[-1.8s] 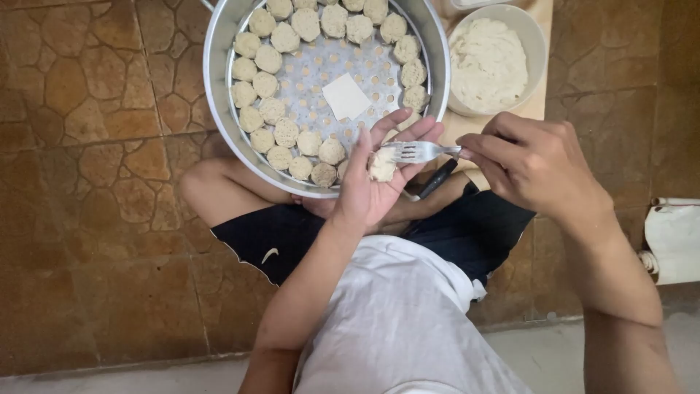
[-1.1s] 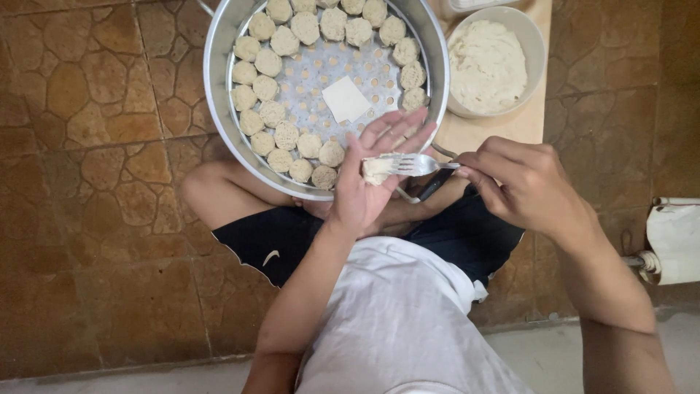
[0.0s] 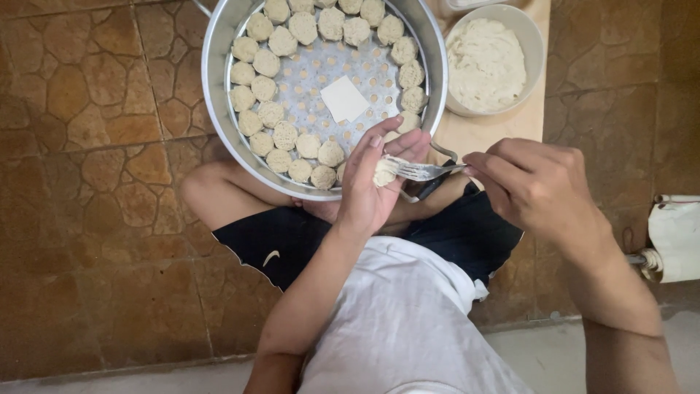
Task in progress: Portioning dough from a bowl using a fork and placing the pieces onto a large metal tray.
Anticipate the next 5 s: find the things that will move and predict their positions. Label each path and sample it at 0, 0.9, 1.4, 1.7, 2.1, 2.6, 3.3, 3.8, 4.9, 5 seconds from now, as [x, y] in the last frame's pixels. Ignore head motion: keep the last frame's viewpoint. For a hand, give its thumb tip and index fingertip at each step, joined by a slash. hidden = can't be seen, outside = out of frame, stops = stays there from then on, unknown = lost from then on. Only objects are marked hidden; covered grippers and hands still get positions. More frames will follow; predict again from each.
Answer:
metal fork: [435, 172] [453, 170] [458, 161] [443, 159] [445, 166] [452, 170] [484, 145] [537, 89] [501, 71] [501, 73]
small dough ball: [384, 172] [390, 170] [397, 172] [395, 171] [389, 172] [397, 175] [384, 164] [370, 139] [375, 142] [375, 143]
left hand: [381, 140]/[400, 124] [385, 139]/[410, 123] [394, 139]/[416, 128] [392, 142]/[413, 128] [388, 148]/[400, 131] [406, 149]/[420, 137] [365, 129]/[396, 119] [365, 112]/[377, 99] [362, 113]/[387, 103] [364, 113]/[387, 103]
right hand: [469, 160]/[471, 160] [486, 156]/[477, 161] [485, 159]/[493, 172] [502, 174]/[469, 158] [488, 176]/[466, 165] [504, 164]/[483, 157] [539, 164]/[515, 160] [555, 97]/[566, 111] [517, 70]/[518, 75] [517, 71]/[515, 80]

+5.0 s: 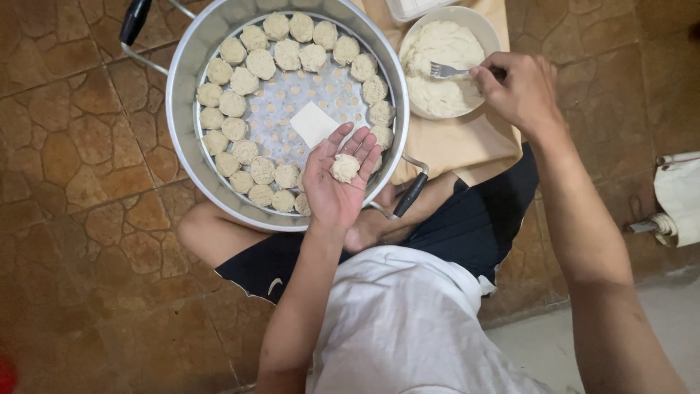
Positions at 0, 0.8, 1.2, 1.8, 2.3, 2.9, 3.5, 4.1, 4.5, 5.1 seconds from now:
metal fork: [463, 72] [486, 59] [500, 58] [410, 170] [402, 175] [402, 172] [404, 176] [404, 187] [403, 187] [404, 193]
small dough ball: [345, 167] [343, 167] [344, 166] [359, 188] [361, 195] [356, 195] [355, 201] [355, 202] stops
left hand: [327, 142]/[349, 127] [326, 141]/[348, 125] [326, 141]/[348, 124] [332, 148]/[373, 144] [337, 155]/[382, 153] [347, 166]/[361, 146] [338, 171]/[356, 149] [343, 170]/[365, 146] [320, 172]/[349, 148] [304, 185]/[354, 156]
right hand: [477, 68]/[478, 76] [506, 59]/[502, 69] [521, 58]/[518, 69] [427, 155]/[453, 164] [419, 163]/[438, 172] [428, 169]/[434, 165] [430, 178]/[428, 171] [434, 186]/[429, 175] [434, 201]/[427, 190] [434, 208]/[425, 200]

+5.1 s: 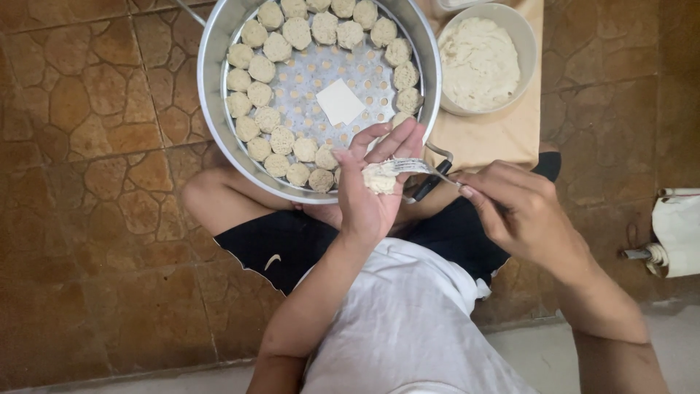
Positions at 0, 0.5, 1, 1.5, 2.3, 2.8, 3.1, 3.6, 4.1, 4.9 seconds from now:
metal fork: [434, 172] [439, 173] [442, 173] [445, 174] [453, 178] [453, 180] [465, 177] [466, 181] [462, 178] [462, 176]
small dough ball: [378, 178] [383, 183] [381, 182] [392, 181] [385, 177] [384, 179] [393, 175] [388, 177] [402, 174] [401, 179]
left hand: [336, 151]/[389, 130] [381, 152]/[390, 126] [357, 147]/[385, 130] [390, 152]/[408, 138] [345, 151]/[401, 126] [380, 149]/[395, 128] [373, 143]/[426, 135] [382, 150]/[399, 127] [393, 144]/[422, 130] [394, 153]/[419, 144]
right hand: [463, 189]/[453, 181] [468, 187]/[460, 177] [474, 187]/[463, 174] [476, 189]/[465, 176] [499, 191]/[477, 176] [502, 193]/[478, 178] [511, 180]/[494, 171] [514, 184]/[493, 175] [506, 184]/[488, 173] [509, 193]/[490, 177]

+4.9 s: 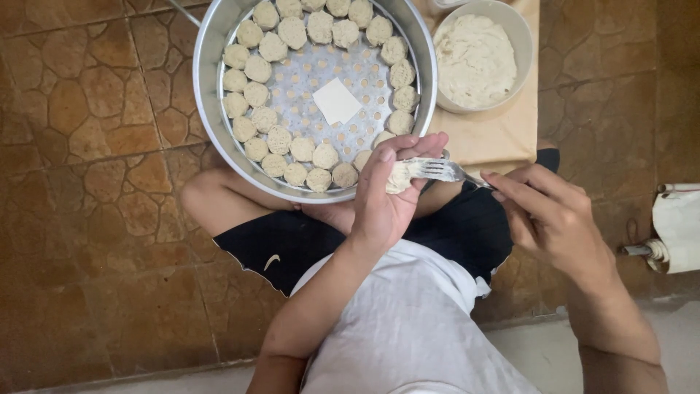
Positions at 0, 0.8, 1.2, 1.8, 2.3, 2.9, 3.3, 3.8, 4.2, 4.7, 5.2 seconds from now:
metal fork: [459, 174] [461, 176] [471, 189] [473, 182] [466, 191] [485, 180] [489, 177] [470, 172] [529, 140] [517, 78] [486, 59]
small dough ball: [398, 177] [400, 179] [395, 179] [411, 178] [401, 182] [409, 182] [406, 183] [400, 174] [390, 169] [374, 148] [377, 149]
left hand: [391, 152]/[416, 143] [401, 156]/[414, 142] [379, 148]/[408, 137] [406, 159]/[428, 127] [401, 153]/[413, 131] [391, 146]/[436, 136] [397, 143]/[426, 134] [376, 134]/[419, 127] [368, 132]/[408, 128] [353, 118]/[390, 105] [359, 123]/[395, 109]
right hand: [507, 191]/[487, 174] [511, 191]/[494, 175] [525, 182]/[509, 182] [547, 175]/[510, 173] [545, 184]/[502, 182] [543, 180]/[518, 175] [574, 179]/[516, 178] [535, 186]/[516, 185] [574, 155]/[565, 155] [541, 80]/[546, 92] [503, 63]/[517, 68]

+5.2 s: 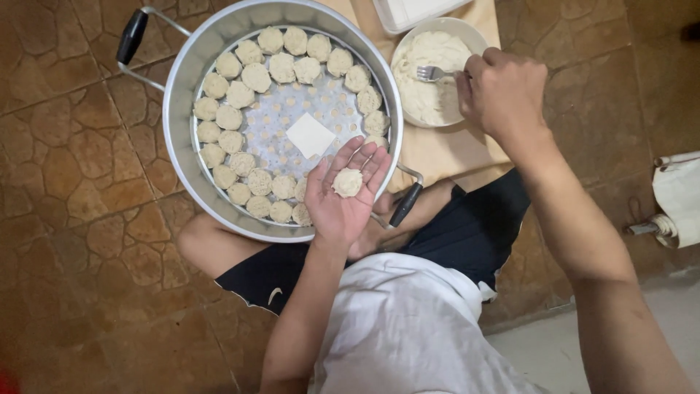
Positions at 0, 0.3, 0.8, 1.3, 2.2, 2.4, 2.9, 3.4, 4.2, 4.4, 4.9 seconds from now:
metal fork: [446, 73] [448, 76] [448, 75] [468, 69] [479, 44] [477, 45] [471, 49] [469, 49] [482, 48] [481, 51] [450, 50]
right hand: [463, 75]/[477, 77] [463, 71]/[475, 81] [463, 69]/[476, 79] [479, 64]/[509, 74] [488, 38]/[523, 65] [487, 39]/[520, 63] [483, 46]/[494, 50] [482, 44]/[498, 62] [495, 40]/[535, 67] [491, 42]/[545, 75] [484, 51]/[478, 82]

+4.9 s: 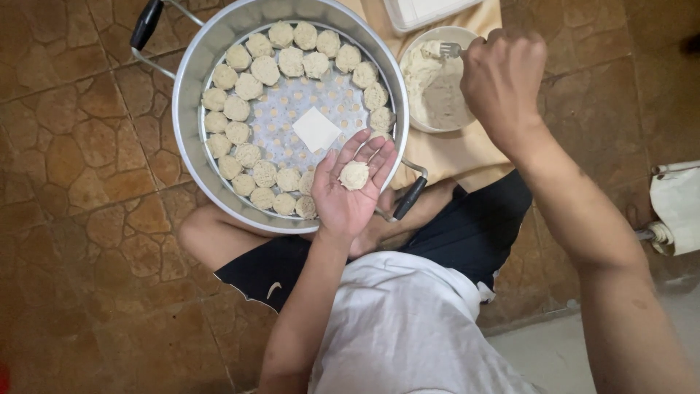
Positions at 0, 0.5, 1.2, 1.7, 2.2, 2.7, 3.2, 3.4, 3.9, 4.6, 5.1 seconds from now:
metal fork: [459, 50] [463, 58] [462, 57] [460, 57] [460, 58] [478, 55] [481, 57] [481, 57] [434, 156] [412, 169] [414, 171]
small dough ball: [353, 175] [355, 175] [355, 173] [355, 173] [354, 173] [353, 174] [354, 175] [353, 174] [357, 176] [359, 199] [357, 200]
left hand: [334, 152]/[367, 135] [336, 151]/[369, 134] [337, 151]/[370, 134] [335, 149]/[368, 132] [334, 150]/[368, 133] [334, 152]/[367, 133] [339, 148]/[367, 134] [344, 148]/[366, 132] [347, 147]/[368, 127] [350, 171]/[373, 149] [354, 173]/[367, 151]
right hand: [492, 52]/[486, 82] [473, 50]/[498, 76] [473, 51]/[483, 74] [472, 48]/[487, 71] [474, 47]/[499, 73] [487, 47]/[510, 64] [513, 60]/[517, 61] [517, 64]/[514, 60] [456, 147]/[471, 153] [437, 148]/[475, 165] [429, 158]/[486, 180]

